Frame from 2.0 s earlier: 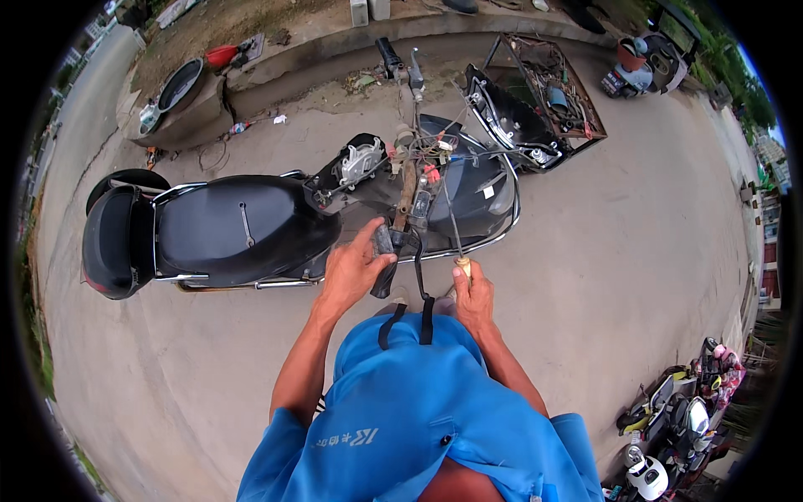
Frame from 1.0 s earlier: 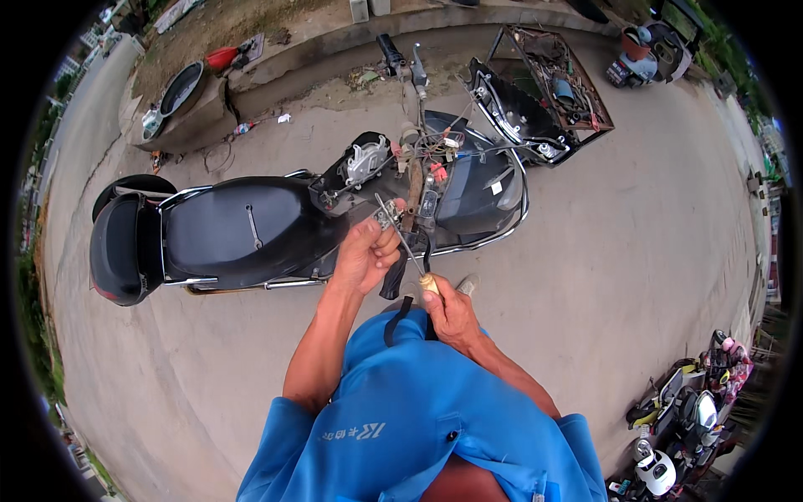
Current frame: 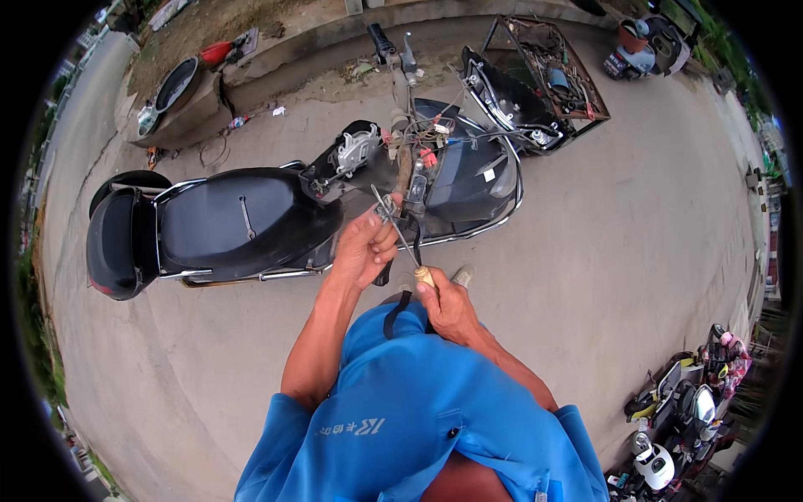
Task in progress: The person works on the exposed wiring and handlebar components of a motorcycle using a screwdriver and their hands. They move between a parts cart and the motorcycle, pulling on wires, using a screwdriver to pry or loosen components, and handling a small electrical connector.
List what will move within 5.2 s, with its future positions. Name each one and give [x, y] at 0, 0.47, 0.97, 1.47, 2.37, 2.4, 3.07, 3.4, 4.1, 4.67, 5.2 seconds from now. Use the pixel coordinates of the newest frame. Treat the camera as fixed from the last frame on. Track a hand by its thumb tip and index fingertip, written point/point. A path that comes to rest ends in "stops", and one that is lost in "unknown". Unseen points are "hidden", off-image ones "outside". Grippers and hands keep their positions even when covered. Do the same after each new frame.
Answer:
screwdriver with cream handle: [412, 255] [462, 247] [451, 259] [441, 254] [436, 267] [436, 268] [451, 254] [470, 230] [441, 237] [446, 232] [492, 235]
small rectangular metal reservoir cap: [385, 208] [395, 220] [391, 225] [386, 217] [359, 223] [360, 224] [382, 229] [374, 234] [370, 245] [372, 247] [363, 269]
left hand: [370, 220]/[400, 205] [407, 243]/[394, 203] [387, 233]/[404, 211] [376, 233]/[400, 209] [357, 240]/[374, 203] [360, 241]/[375, 204] [378, 240]/[394, 207] [383, 249]/[382, 223] [370, 256]/[384, 240] [366, 254]/[383, 238] [350, 266]/[379, 263]
right hand: [430, 288]/[429, 275] [461, 277]/[455, 264] [440, 292]/[443, 275] [435, 282]/[438, 265] [458, 299]/[461, 277] [458, 298]/[461, 276] [434, 289]/[438, 274] [456, 259]/[461, 250] [445, 260]/[451, 257] [446, 260]/[452, 259] [473, 257]/[471, 254]

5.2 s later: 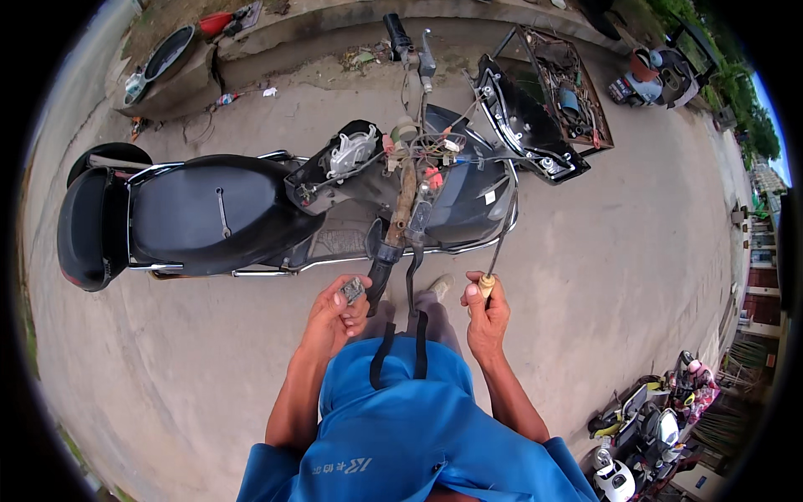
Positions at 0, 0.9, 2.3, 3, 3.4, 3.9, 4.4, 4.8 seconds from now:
screwdriver with cream handle: [493, 264] [433, 288] [450, 206] [524, 286] [519, 314] [450, 350] [472, 411] [437, 416]
small rectangular metal reservoir cap: [351, 291] [344, 301] [349, 301] [415, 313] [439, 322] [413, 361] hidden hidden
black rubber reservoir gasket: [420, 216] [420, 216] [420, 216] [483, 314] [476, 345] [419, 372] [343, 273] [365, 266]
left hand: [339, 291]/[369, 283] [323, 307]/[361, 292] [330, 290]/[368, 288] [417, 310]/[435, 303] [439, 310]/[458, 312] [415, 362]/[422, 356] [344, 272]/[344, 268] [354, 239]/[353, 237]
right hand: [470, 286]/[468, 280] [442, 316]/[446, 302] [428, 219]/[446, 211] [487, 313]/[498, 299] [479, 341]/[486, 324] [433, 378]/[438, 367] [457, 424]/[463, 421] [429, 433]/[431, 427]

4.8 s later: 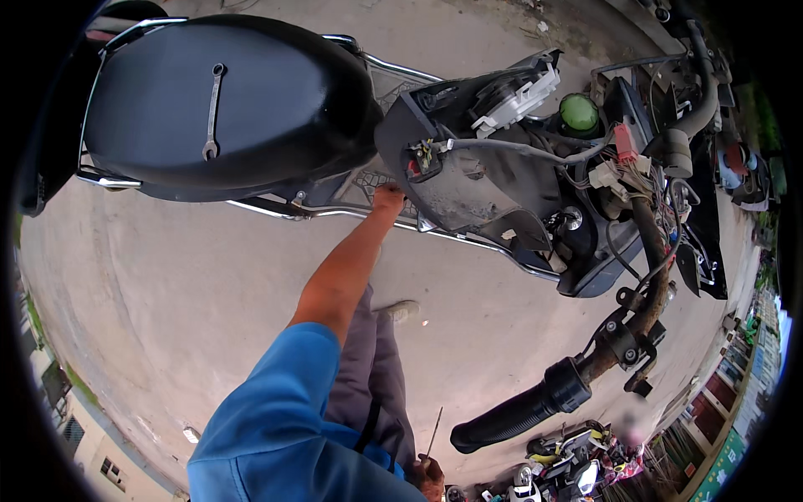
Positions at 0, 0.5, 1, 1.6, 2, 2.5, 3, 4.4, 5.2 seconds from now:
screwdriver with cream handle: [430, 448] [428, 449] [434, 451] [440, 462] [433, 391] [477, 420] [507, 412] [500, 434] [471, 439]
black rubber reservoir gasket: [421, 245] [457, 246] [488, 247] [494, 224] hidden hidden hidden hidden hidden
left hand: [406, 190]/[406, 186] [432, 197]/[432, 195] [487, 242]/[489, 239] [480, 243]/[486, 220] [440, 386]/[435, 391] [452, 361]/[460, 324] [517, 358]/[516, 347] [516, 372]/[508, 353] [505, 359]/[488, 315]
right hand: [417, 466]/[419, 456] [415, 467]/[416, 460] [411, 466]/[413, 459] [425, 467]/[430, 460] [425, 414]/[443, 395] [459, 429]/[471, 416] [492, 424]/[499, 411] [487, 438]/[489, 430] [462, 438]/[461, 435]

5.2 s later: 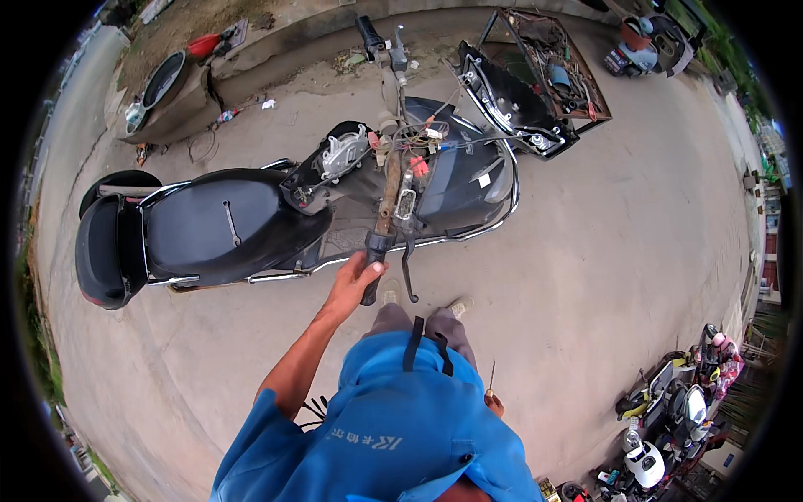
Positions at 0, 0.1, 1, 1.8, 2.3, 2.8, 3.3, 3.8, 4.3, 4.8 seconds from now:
screwdriver with cream handle: [491, 385] [497, 380] [585, 287] [598, 166] [577, 93] stops
left hand: [379, 264]/[378, 255] [380, 264]/[371, 252] [468, 279]/[475, 265] [511, 233]/[514, 227] [495, 268]/[490, 265] [542, 311]/[542, 312] [509, 288]/[507, 291] [512, 280]/[506, 282] [552, 235]/[547, 237] [544, 221]/[538, 222]
right hand: [487, 392]/[488, 391] [493, 387]/[493, 387] [580, 297]/[577, 294] [596, 174]/[596, 172] [559, 152]/[562, 148] [574, 182]/[572, 179] [567, 151]/[564, 148] [576, 114]/[574, 121] [570, 123]/[567, 129] [563, 101]/[561, 105]

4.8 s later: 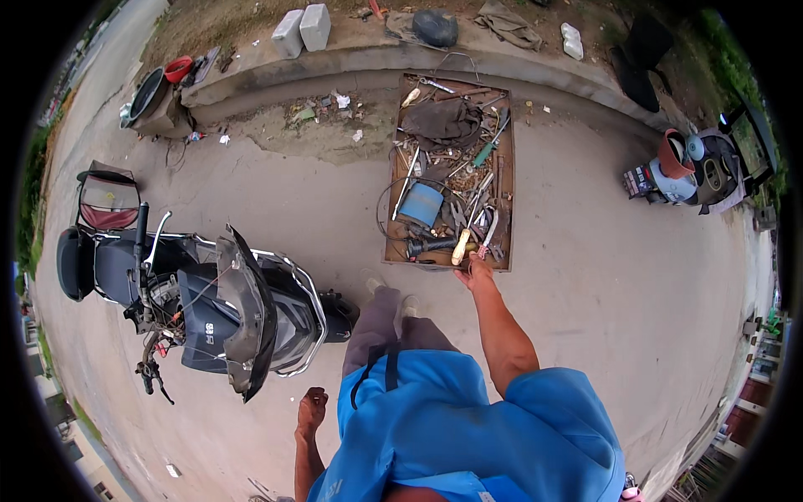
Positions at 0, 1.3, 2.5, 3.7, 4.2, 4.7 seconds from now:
screwdriver with cream handle: [464, 238] [220, 51] [92, 274] [72, 257] [89, 259] [92, 277]
left hand: [324, 394]/[322, 390] [361, 359]/[370, 362] [138, 273]/[139, 276] [169, 265]/[176, 278] [123, 269]/[120, 277] [137, 278]/[138, 284]
right hand: [472, 250]/[470, 253] [279, 34]/[283, 26] [93, 281]/[85, 280] [82, 260]/[89, 252] [88, 260]/[86, 271] [96, 267]/[90, 283]

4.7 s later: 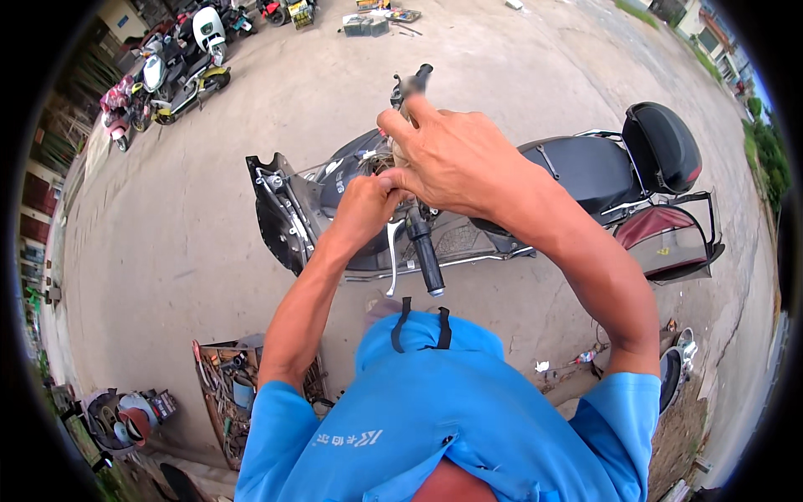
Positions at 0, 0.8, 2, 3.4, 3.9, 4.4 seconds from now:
screwdriver with cream handle: [400, 154] [398, 156] [408, 159] [391, 137] [376, 140] [383, 144]
left hand: [408, 192]/[404, 186] [411, 198]/[405, 182] [412, 197]/[403, 187] [392, 188]/[397, 181] [416, 214]/[405, 187] [410, 212]/[401, 185]
right hand: [407, 172]/[398, 142] [407, 176]/[392, 145] [399, 167]/[400, 139] [386, 139]/[387, 116] [355, 137]/[362, 141] [344, 148]/[371, 158]

